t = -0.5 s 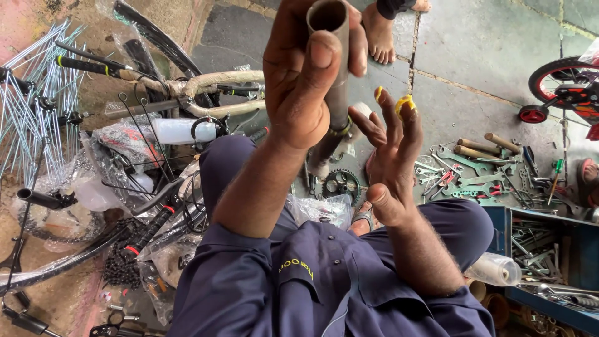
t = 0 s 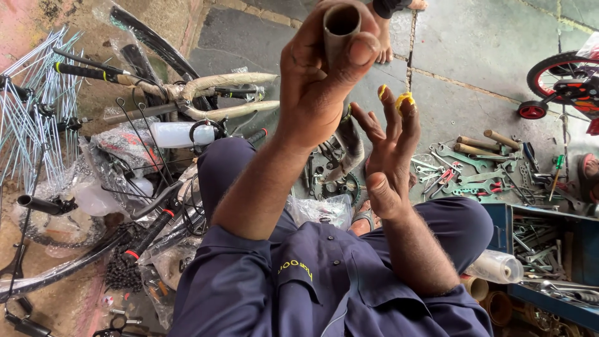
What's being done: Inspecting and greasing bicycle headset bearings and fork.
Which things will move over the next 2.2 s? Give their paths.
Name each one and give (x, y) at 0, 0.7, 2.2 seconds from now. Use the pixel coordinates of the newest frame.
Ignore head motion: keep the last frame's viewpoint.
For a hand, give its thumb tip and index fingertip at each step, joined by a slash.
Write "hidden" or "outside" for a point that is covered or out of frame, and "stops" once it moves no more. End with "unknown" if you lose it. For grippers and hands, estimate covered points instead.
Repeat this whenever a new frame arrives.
bicycle fork with metal steerer tube: (344, 117) (346, 112) (337, 56)
left hand: (365, 57)/(369, 34) (354, 52)/(368, 20) (333, 49)/(324, 43)
right hand: (373, 183)/(411, 103) (391, 180)/(417, 104) (402, 190)/(470, 156)

